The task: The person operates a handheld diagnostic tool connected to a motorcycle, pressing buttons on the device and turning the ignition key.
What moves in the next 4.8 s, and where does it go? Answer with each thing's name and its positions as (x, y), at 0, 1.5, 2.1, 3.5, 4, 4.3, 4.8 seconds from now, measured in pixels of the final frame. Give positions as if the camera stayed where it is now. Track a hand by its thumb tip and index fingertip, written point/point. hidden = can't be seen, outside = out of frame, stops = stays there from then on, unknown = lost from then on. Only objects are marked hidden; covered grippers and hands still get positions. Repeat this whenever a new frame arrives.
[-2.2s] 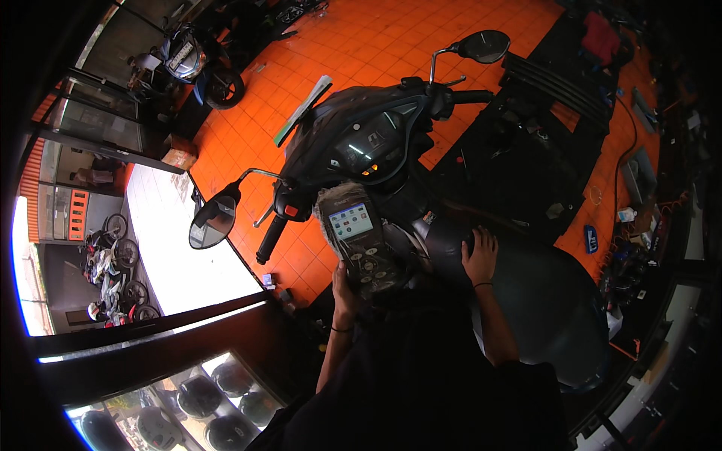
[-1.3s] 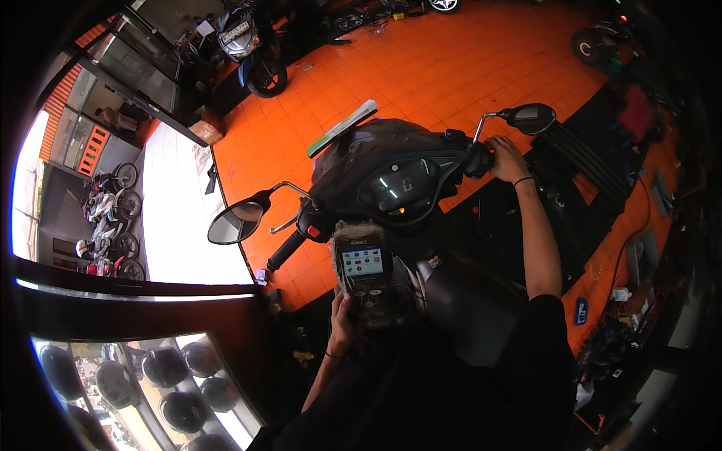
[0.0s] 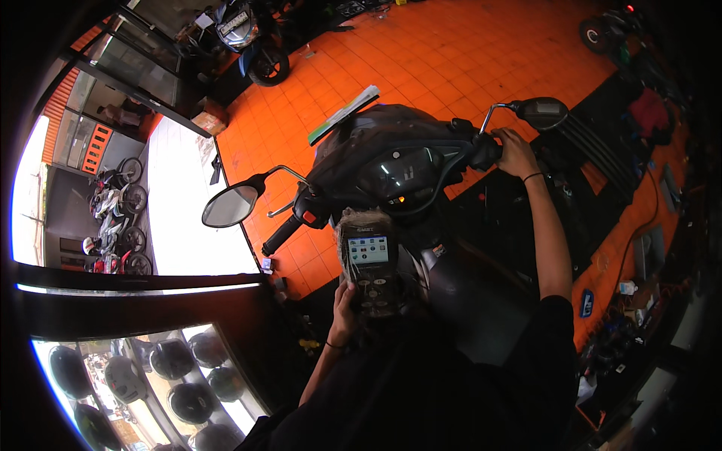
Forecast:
left hand: (350, 283)/(366, 274) (353, 286)/(360, 274) (358, 288)/(364, 277) (345, 283)/(363, 274) (362, 293)/(356, 275) (351, 294)/(360, 276) (351, 291)/(362, 278)
right hand: (496, 151)/(495, 134) (495, 156)/(496, 136) (479, 182)/(494, 143) (481, 181)/(498, 144) (483, 176)/(509, 149) (455, 223)/(475, 209) (442, 264)/(448, 254)

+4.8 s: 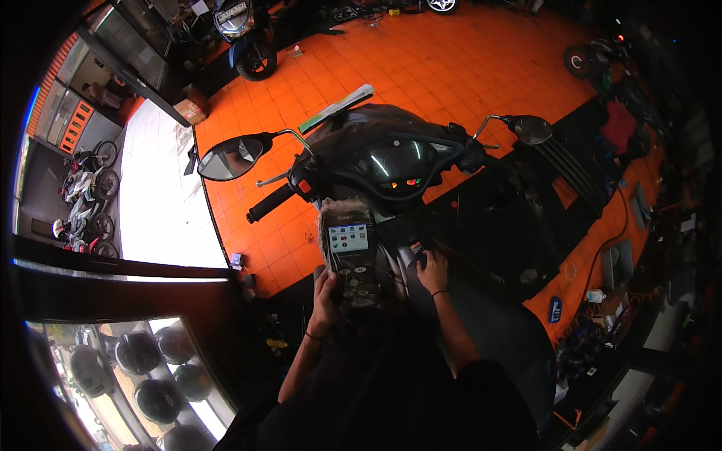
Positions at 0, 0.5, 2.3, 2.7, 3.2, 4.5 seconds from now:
plastic-wrapped handheld diagnostic tool: (351, 253) (351, 253) (474, 280) (473, 280) (475, 280) (487, 342)
black scooter handlebar with dashboard and mirrors: (396, 160) (396, 160) (383, 180) (381, 187) (380, 194) (376, 169)
left hand: (335, 277)/(346, 265) (331, 274)/(343, 264) (272, 215)/(258, 179) (271, 220)/(262, 186) (296, 262)/(270, 233) (293, 243)/(273, 221)
right hand: (419, 262)/(425, 252) (418, 262)/(423, 254) (479, 298)/(472, 293) (480, 298)/(471, 294) (484, 296)/(474, 293) (485, 350)/(486, 364)

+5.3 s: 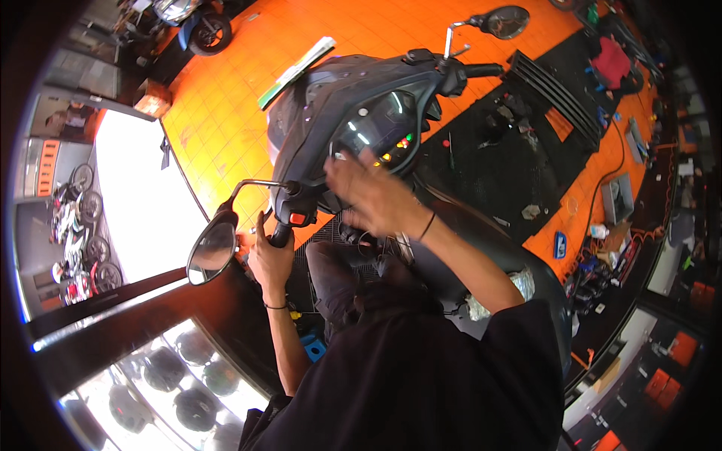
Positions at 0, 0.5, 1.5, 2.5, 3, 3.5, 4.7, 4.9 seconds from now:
black scooter handlebar with dashboard and mirrors: (376, 129) (367, 137) (368, 143) (377, 132) stops
right hand: (347, 215)/(336, 175) (416, 189)/(418, 180) (401, 145)/(400, 142) (457, 106)/(465, 62) (459, 114)/(457, 61) stops

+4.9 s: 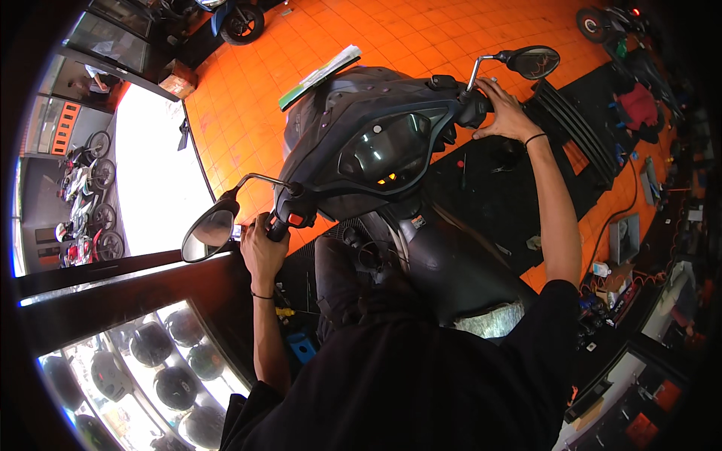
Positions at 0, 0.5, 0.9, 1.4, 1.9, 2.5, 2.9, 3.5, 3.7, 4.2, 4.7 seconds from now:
left hand: (283, 231)/(269, 217) (285, 232)/(263, 206) stops
right hand: (476, 139)/(475, 81) (476, 128)/(475, 80) (479, 119)/(476, 80) (481, 113)/(478, 82) (480, 111)/(479, 82) (479, 113)/(480, 83) (480, 111)/(479, 84) (482, 113)/(480, 81) (478, 113)/(475, 82) (483, 110)/(470, 80) (483, 108)/(469, 81)

